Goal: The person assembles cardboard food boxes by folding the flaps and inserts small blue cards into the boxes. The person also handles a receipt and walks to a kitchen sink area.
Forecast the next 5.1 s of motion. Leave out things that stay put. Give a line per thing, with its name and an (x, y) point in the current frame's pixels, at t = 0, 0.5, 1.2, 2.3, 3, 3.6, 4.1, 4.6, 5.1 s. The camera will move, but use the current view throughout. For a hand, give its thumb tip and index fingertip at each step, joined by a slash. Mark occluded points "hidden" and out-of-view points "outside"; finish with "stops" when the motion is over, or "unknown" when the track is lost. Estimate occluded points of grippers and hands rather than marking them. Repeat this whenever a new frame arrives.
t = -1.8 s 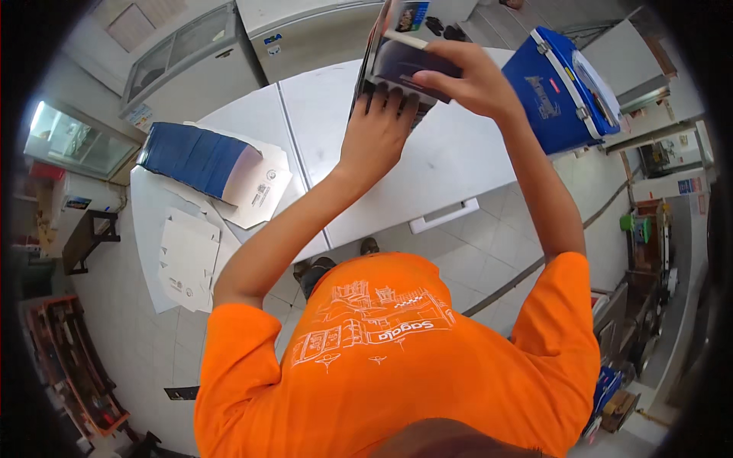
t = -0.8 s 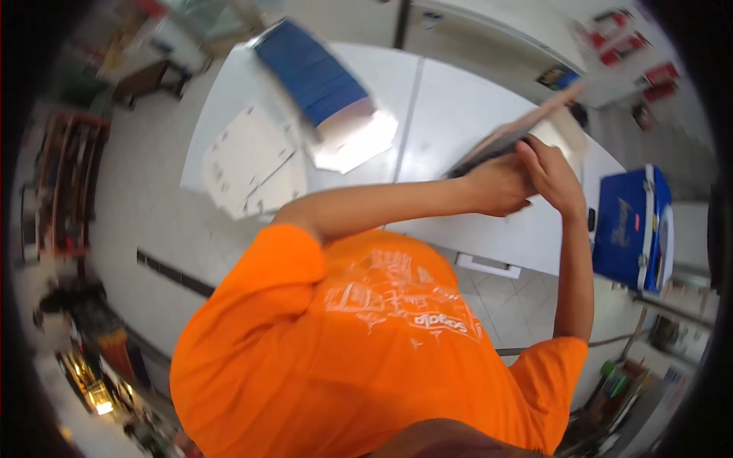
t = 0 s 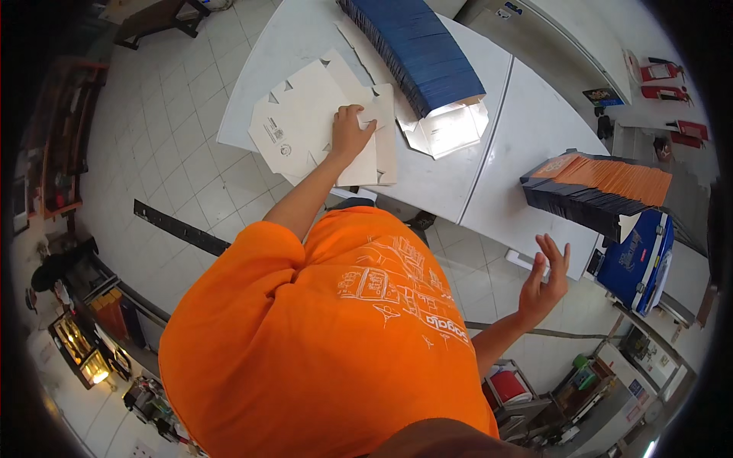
navy and orange cardboard food box: (304, 117) (305, 115) (312, 118) (331, 130) (338, 182) (354, 245) (345, 260) (282, 171) (236, 180)
left hand: (380, 125)/(363, 105) (375, 125)/(366, 106) (380, 124)/(383, 108) (349, 102)/(351, 94) (348, 190)/(347, 171) (373, 217)/(378, 228) (361, 218)/(363, 224) (305, 151)/(332, 133) (345, 158)/(371, 157)
right hand: (545, 247)/(547, 233) (494, 219)/(500, 206) (470, 221)/(477, 208) (458, 193)/(464, 180) (398, 165)/(399, 168) (373, 193)/(376, 181) (357, 209)/(344, 203) (350, 166)/(338, 134) (366, 138)/(359, 117)

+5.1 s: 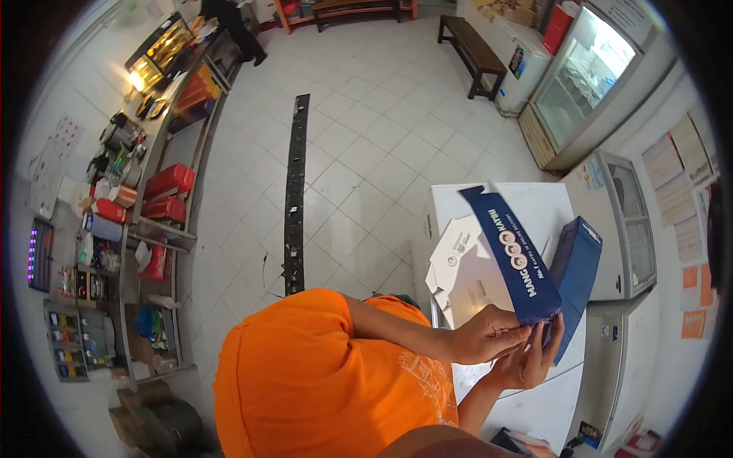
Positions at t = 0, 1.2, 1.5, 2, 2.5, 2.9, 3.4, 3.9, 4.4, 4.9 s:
navy and orange cardboard food box: (510, 269) (536, 329) (542, 307) (511, 335) (475, 357) (467, 409) (472, 444) outside outside outside
left hand: (525, 323)/(525, 335) (546, 321)/(550, 324) (548, 302)/(553, 314) (493, 334)/(493, 336) (456, 356)/(463, 358) (451, 403)/(462, 402) (454, 443)/(463, 438) outside outside outside
right hand: (523, 322)/(539, 312) (534, 365)/(554, 359) (524, 350)/(544, 335) (519, 353)/(528, 346) (478, 359)/(495, 353) (467, 410)/(470, 408) (457, 452)/(463, 450) outside outside outside

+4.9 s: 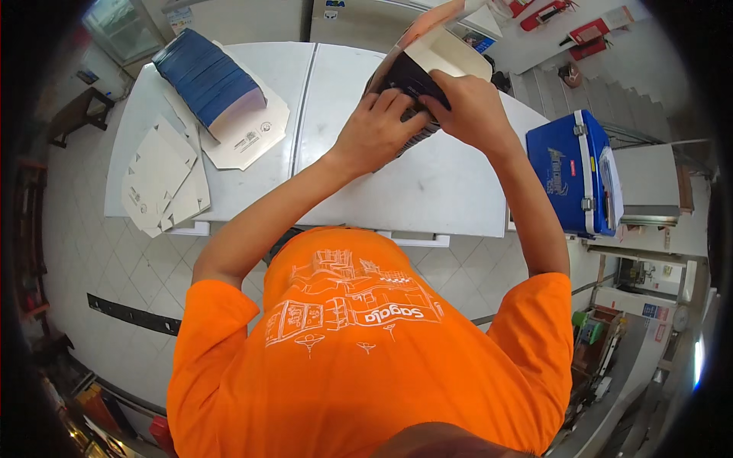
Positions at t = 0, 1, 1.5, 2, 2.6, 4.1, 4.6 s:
navy and orange cardboard food box: (433, 66) (416, 51) stops
navy and orange cardboard food box: (158, 175) (158, 175) (159, 178) (141, 158) (121, 187) (136, 213) (139, 209)
left hand: (411, 127)/(423, 114) (240, 154)/(231, 146) (212, 155)/(206, 151) (139, 149)/(144, 144) (126, 186)/(142, 172) (166, 227)/(188, 203) (175, 234)/(194, 202)
right hand: (422, 91)/(431, 76) (478, 90)/(479, 81) (334, 151)/(341, 144) (229, 175)/(237, 170) (167, 225)/(144, 220) (175, 193)/(170, 178) (173, 215)/(169, 209)

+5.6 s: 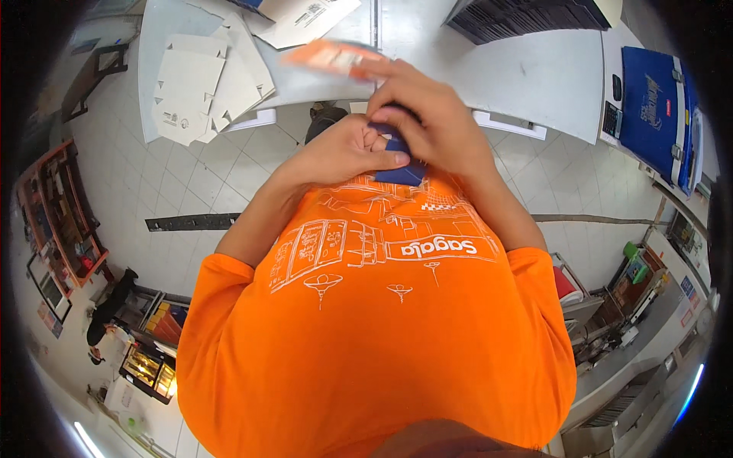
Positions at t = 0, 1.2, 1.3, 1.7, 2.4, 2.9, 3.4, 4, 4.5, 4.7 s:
navy and orange cardboard food box: (378, 114) (434, 86) (440, 102) (420, 135) (426, 45) (401, 35) hidden hidden hidden hidden
left hand: (394, 160)/(391, 155) (410, 112)/(419, 100) (407, 113)/(410, 101) (430, 142)/(432, 153) (406, 34)/(421, 29) (399, 41)/(413, 44) outside outside outside outside
right hand: (385, 109)/(383, 104) (468, 111)/(466, 98) (491, 104)/(489, 97) (460, 117)/(458, 105) (424, 106)/(443, 65) (445, 75)/(442, 46) (605, 17)/(627, 24) unknown

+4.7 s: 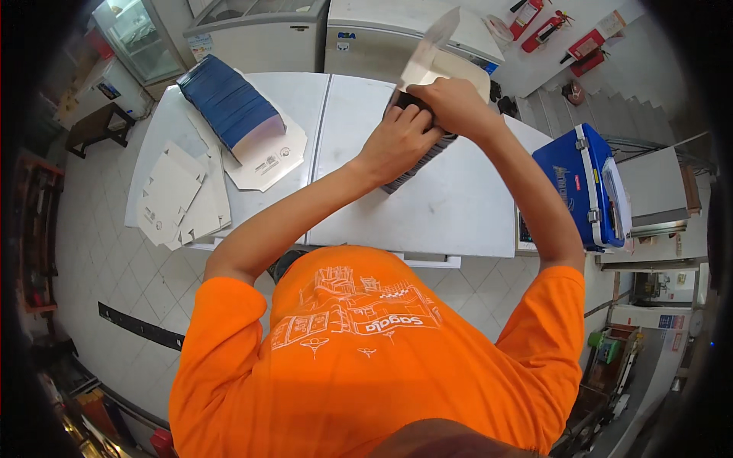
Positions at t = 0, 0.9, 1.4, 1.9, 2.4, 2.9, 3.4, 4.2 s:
navy and orange cardboard food box: (444, 76) (441, 103) stops
navy and orange cardboard food box: (170, 195) (169, 199) (172, 202) (127, 235) (130, 255) (135, 192) (181, 151) (298, 167)
left hand: (422, 135)/(428, 130) (215, 186)/(199, 175) (191, 187)/(190, 188) (163, 256)/(175, 257) (159, 258)/(176, 268) (170, 185)/(186, 189) (208, 147)/(222, 143) (282, 158)/(299, 157)
right hand: (422, 106)/(418, 98) (460, 201)/(452, 153) (241, 206)/(246, 189) (172, 219)/(177, 212) (169, 235)/(165, 229) (187, 227)/(176, 202) (238, 228)/(231, 184) (317, 218)/(328, 160)

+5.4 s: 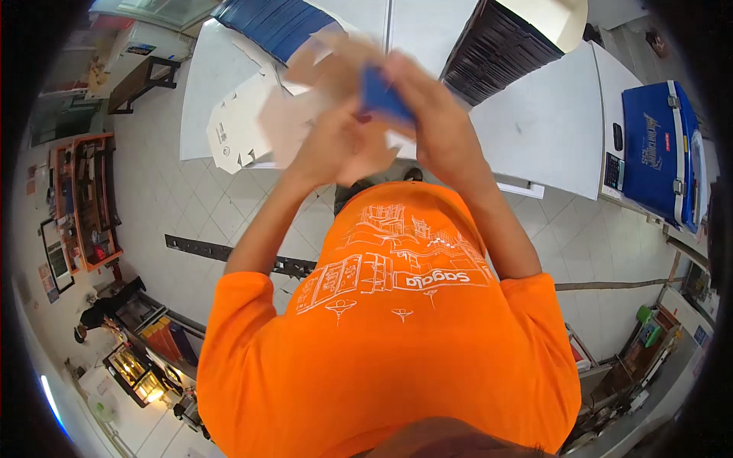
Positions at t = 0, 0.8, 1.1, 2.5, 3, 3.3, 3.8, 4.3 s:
navy and orange cardboard food box: (349, 101) (341, 96) (347, 81) (371, 152) (476, 142) (610, 141) outside outside
left hand: (380, 137)/(383, 105) (337, 77)/(365, 66) (339, 83)/(370, 68) (391, 191)/(394, 170) (409, 217)/(367, 87) (528, 201)/(553, 174) (512, 60)/(523, 29) (501, 68)/(512, 39)
right hand: (405, 116)/(382, 74) (392, 125)/(387, 95) (385, 103)/(379, 80) (392, 194)/(379, 176) (515, 212)/(549, 165) (557, 194)/(587, 162) (551, 44)/(556, 26) (513, 19)/(510, 3)

